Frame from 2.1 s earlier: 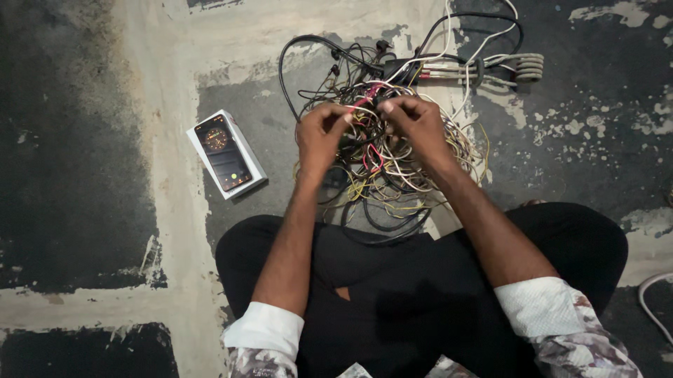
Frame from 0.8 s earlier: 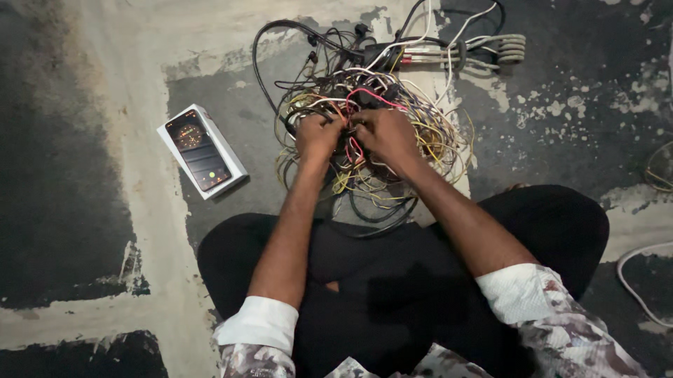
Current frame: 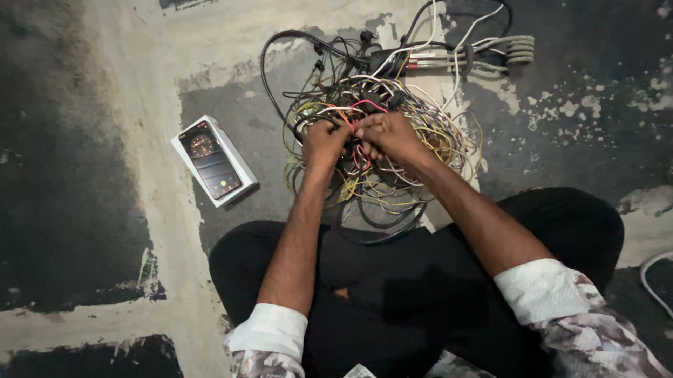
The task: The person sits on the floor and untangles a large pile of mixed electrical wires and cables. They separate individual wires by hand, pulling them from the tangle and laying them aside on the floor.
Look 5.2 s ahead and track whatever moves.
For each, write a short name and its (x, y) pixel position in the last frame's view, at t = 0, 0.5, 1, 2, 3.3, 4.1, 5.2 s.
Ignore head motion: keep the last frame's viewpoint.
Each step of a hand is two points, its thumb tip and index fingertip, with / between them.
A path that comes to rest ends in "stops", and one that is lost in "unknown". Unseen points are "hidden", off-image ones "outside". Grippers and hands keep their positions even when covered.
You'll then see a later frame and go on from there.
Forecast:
thin red wire: (354, 119) (350, 117) (348, 119) (349, 117) (354, 129) (352, 137) (331, 96)
left hand: (348, 126)/(346, 133) (348, 122)/(346, 131) (343, 127)/(345, 126) (346, 125)/(337, 132) (349, 135)/(348, 135) (348, 135)/(348, 133) (278, 106)/(274, 101)
right hand: (359, 133)/(354, 132) (363, 136)/(355, 126) (359, 134)/(350, 130) (358, 141)/(364, 142) (365, 142)/(367, 146) (376, 131)/(370, 135) (369, 124)/(370, 123)

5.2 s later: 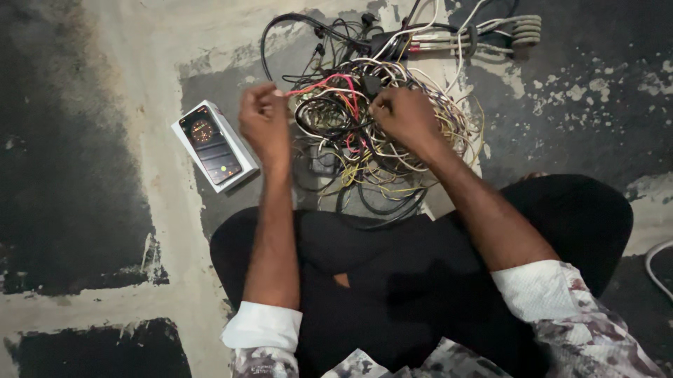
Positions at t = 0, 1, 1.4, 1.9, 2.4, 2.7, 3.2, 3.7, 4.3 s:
thin red wire: (334, 80) (353, 86) (356, 82) (345, 91) (342, 87) (342, 89) (353, 91) (361, 100) (376, 124)
left hand: (279, 91)/(274, 86) (363, 143)/(360, 138) (373, 148)/(366, 139) (366, 132)/(357, 126) (359, 128)/(365, 122) (355, 125)/(363, 127) (365, 118)/(363, 125) (365, 120)/(366, 124) (376, 130)/(377, 130)
right hand: (374, 109)/(375, 109) (372, 114)/(374, 117) (377, 108)/(378, 104) (382, 116)/(382, 120) (374, 126)/(363, 119) (372, 126)/(367, 132) (373, 122)/(377, 128) (373, 142)/(374, 144) (381, 109)/(383, 122)

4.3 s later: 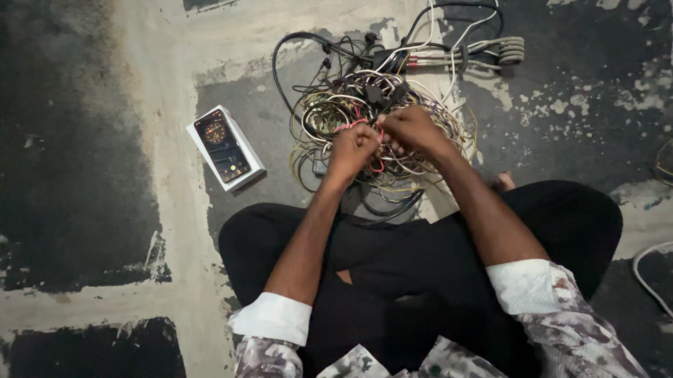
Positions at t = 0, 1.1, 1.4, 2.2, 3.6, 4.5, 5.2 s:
thin red wire: (376, 136) (367, 160) (354, 178) (366, 177) (377, 168) (370, 120) (376, 113)
left hand: (377, 142)/(377, 142) (363, 134)/(365, 133) (303, 136)/(302, 138) (362, 146)/(361, 145) (364, 131)/(357, 129) (373, 135)/(372, 139) (361, 132)/(360, 129)
right hand: (382, 122)/(384, 135) (370, 162)/(368, 162) (383, 114)/(387, 125) (376, 166)/(387, 155) (372, 146)/(373, 139) (379, 123)/(375, 131) (382, 119)/(379, 122)

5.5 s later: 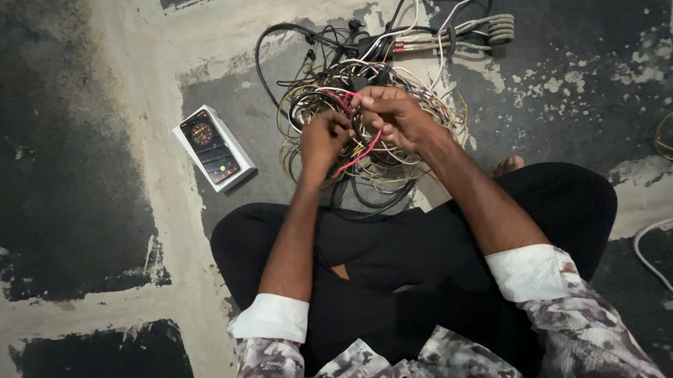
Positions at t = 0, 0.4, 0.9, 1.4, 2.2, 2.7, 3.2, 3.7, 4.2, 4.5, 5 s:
thin red wire: (374, 136) (388, 126) (414, 136) (360, 146) (356, 155) (360, 139) (359, 129) (362, 108) (390, 98) (391, 118) (380, 165)
left hand: (353, 132)/(345, 126) (344, 128)/(345, 123) (349, 139)/(350, 128) (348, 137)/(349, 137) (344, 124)/(349, 131) (337, 121)/(344, 128) (356, 135)/(354, 129) (341, 111)/(339, 101) (358, 139)/(358, 135) (338, 125)/(337, 118) (339, 126)/(341, 121)
right hand: (364, 101)/(358, 107) (410, 120)/(422, 115) (357, 139)/(349, 129) (361, 139)/(362, 134) (355, 149)/(355, 141) (358, 134)/(364, 134) (370, 101)/(361, 115) (352, 130)/(353, 134) (386, 91)/(375, 96) (394, 146)/(415, 141) (363, 136)/(352, 121)

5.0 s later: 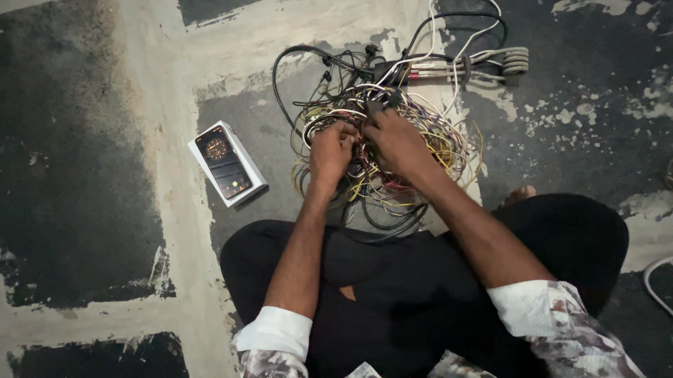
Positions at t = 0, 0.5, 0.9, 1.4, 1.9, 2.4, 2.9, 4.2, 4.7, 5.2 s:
thin red wire: (391, 176) (392, 181) (394, 180) (394, 181) (395, 182) (394, 177) (396, 155) (357, 108) (374, 92) (339, 91)
left hand: (352, 137)/(354, 131) (357, 137)/(353, 135) (356, 137)/(359, 127) (360, 131)/(358, 130) (357, 135)/(361, 137) (364, 136)/(361, 132) (378, 145)/(372, 133) (360, 119)/(368, 125) (376, 138)/(374, 133) (365, 121)/(372, 123)
right hand: (376, 148)/(366, 132) (375, 145)/(374, 138) (377, 140)/(376, 134) (379, 139)/(377, 133) (379, 134)/(377, 130) (373, 143)/(374, 136) (376, 122)/(374, 126) (375, 138)/(370, 128) (380, 118)/(378, 121) (374, 133)/(374, 131)

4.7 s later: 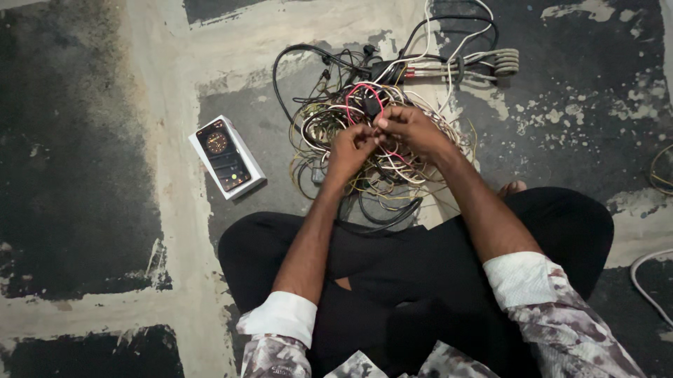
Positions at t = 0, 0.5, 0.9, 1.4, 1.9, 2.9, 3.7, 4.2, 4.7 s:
thin red wire: (375, 97) (343, 94) (363, 86) (386, 113) (389, 122) (372, 146) (367, 148) stops
left hand: (376, 140)/(375, 136) (367, 123)/(373, 125) (376, 140)/(376, 137) (393, 184)/(393, 182) (362, 139)/(358, 135) (362, 129)/(362, 117) (358, 136)/(358, 124) (353, 141)/(354, 133) (362, 138)/(357, 129)
right hand: (381, 121)/(379, 124) (375, 135)/(375, 134) (385, 118)/(381, 123) (390, 110)/(388, 130) (392, 143)/(410, 143) (371, 135)/(370, 125) (366, 134)/(362, 118) (363, 134)/(361, 119) (364, 125)/(364, 119)

